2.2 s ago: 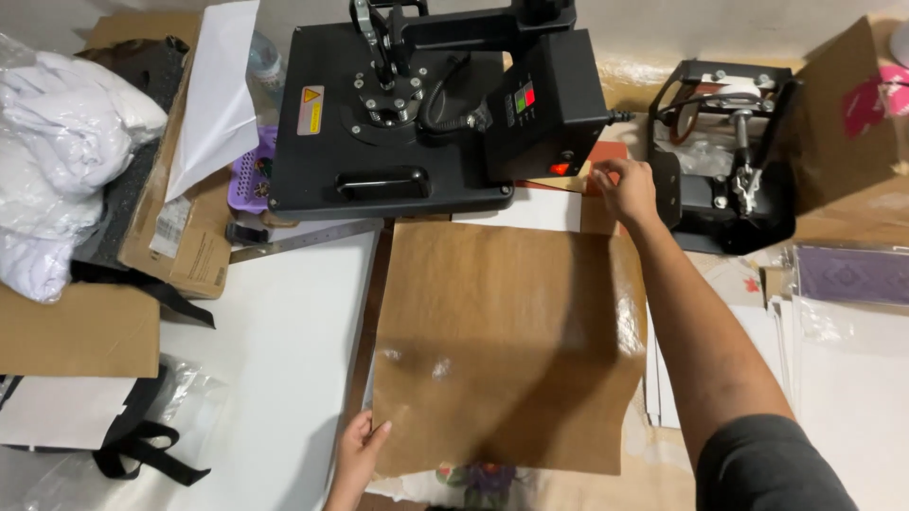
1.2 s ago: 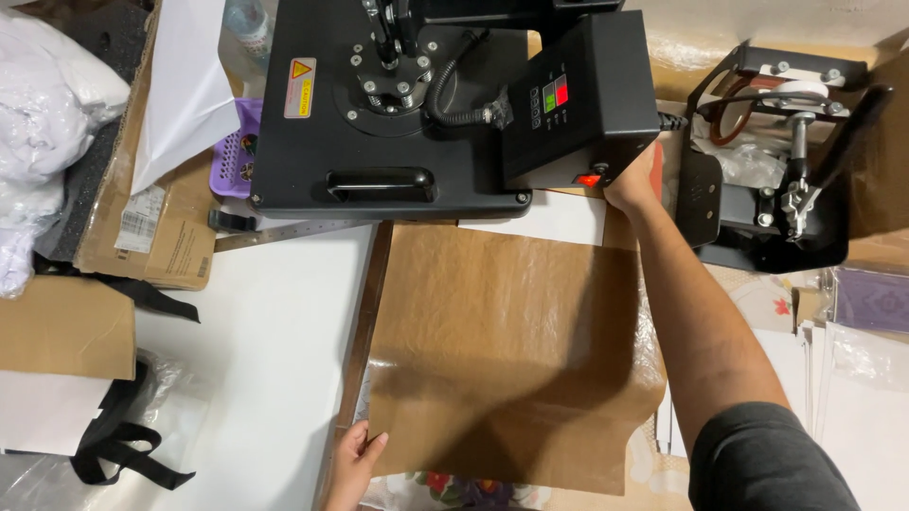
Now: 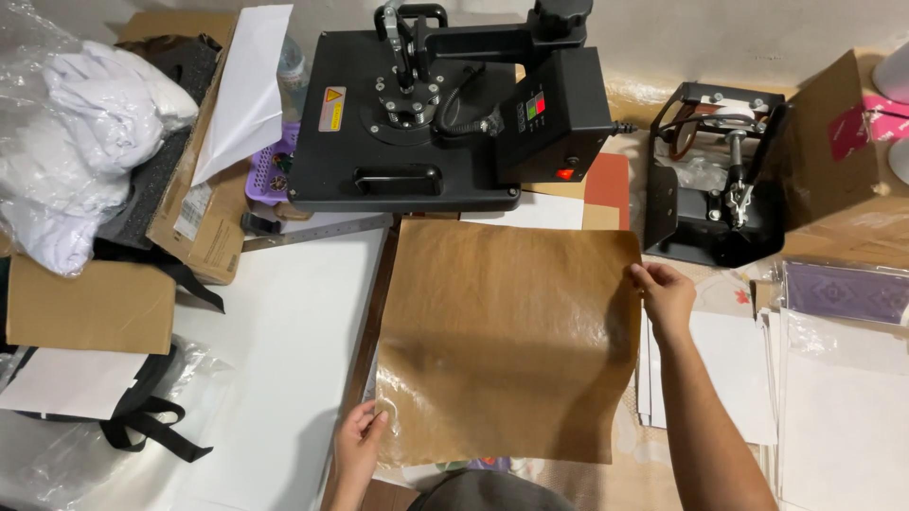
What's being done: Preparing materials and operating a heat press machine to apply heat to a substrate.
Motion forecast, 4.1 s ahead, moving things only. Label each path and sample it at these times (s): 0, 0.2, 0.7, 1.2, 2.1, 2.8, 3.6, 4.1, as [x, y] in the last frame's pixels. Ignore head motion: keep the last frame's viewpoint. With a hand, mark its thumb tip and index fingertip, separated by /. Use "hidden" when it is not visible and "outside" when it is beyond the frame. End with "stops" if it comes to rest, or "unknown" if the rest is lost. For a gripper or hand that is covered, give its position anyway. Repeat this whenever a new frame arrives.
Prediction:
brown Teflon sheet: [506, 342] [506, 341] [506, 311] [511, 261] [515, 263] [513, 262] stops
black heat press swing head with lever: [406, 119] [406, 119] [406, 119] [406, 119] [406, 119] [406, 119] [408, 125] [438, 193]
left hand: [385, 416]/[378, 402] [382, 412]/[376, 397] [380, 379]/[375, 367] [386, 312]/[381, 302] [380, 325]/[381, 330] [378, 329]/[381, 333] [312, 407]/[315, 403] [337, 376]/[339, 368]
right hand: [633, 267]/[634, 270] [631, 249]/[633, 252] [621, 213]/[624, 215] [627, 176]/[632, 177] [628, 360]/[644, 352] [606, 318]/[633, 298] [369, 210]/[372, 175] [460, 262]/[478, 250]

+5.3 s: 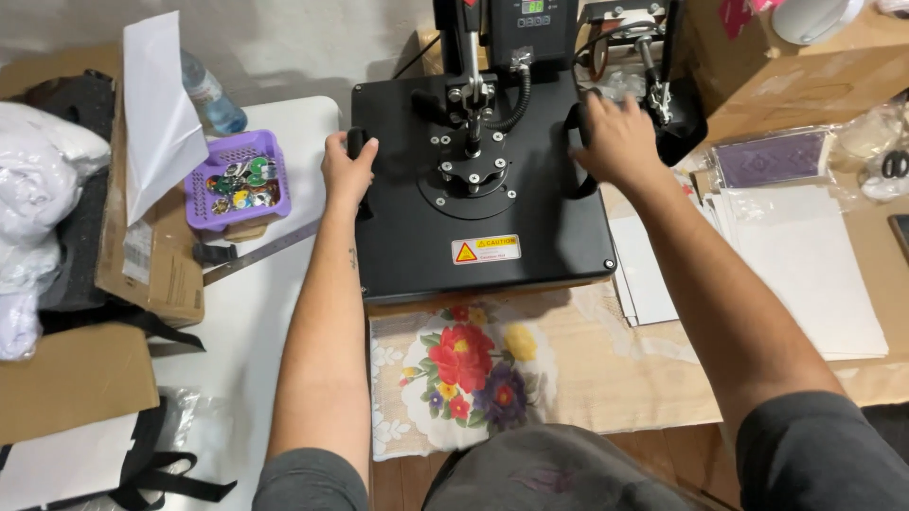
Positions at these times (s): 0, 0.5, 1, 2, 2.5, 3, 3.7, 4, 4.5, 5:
left hand: [369, 141]/[348, 139] [376, 156]/[351, 134] [372, 162]/[346, 138] stops

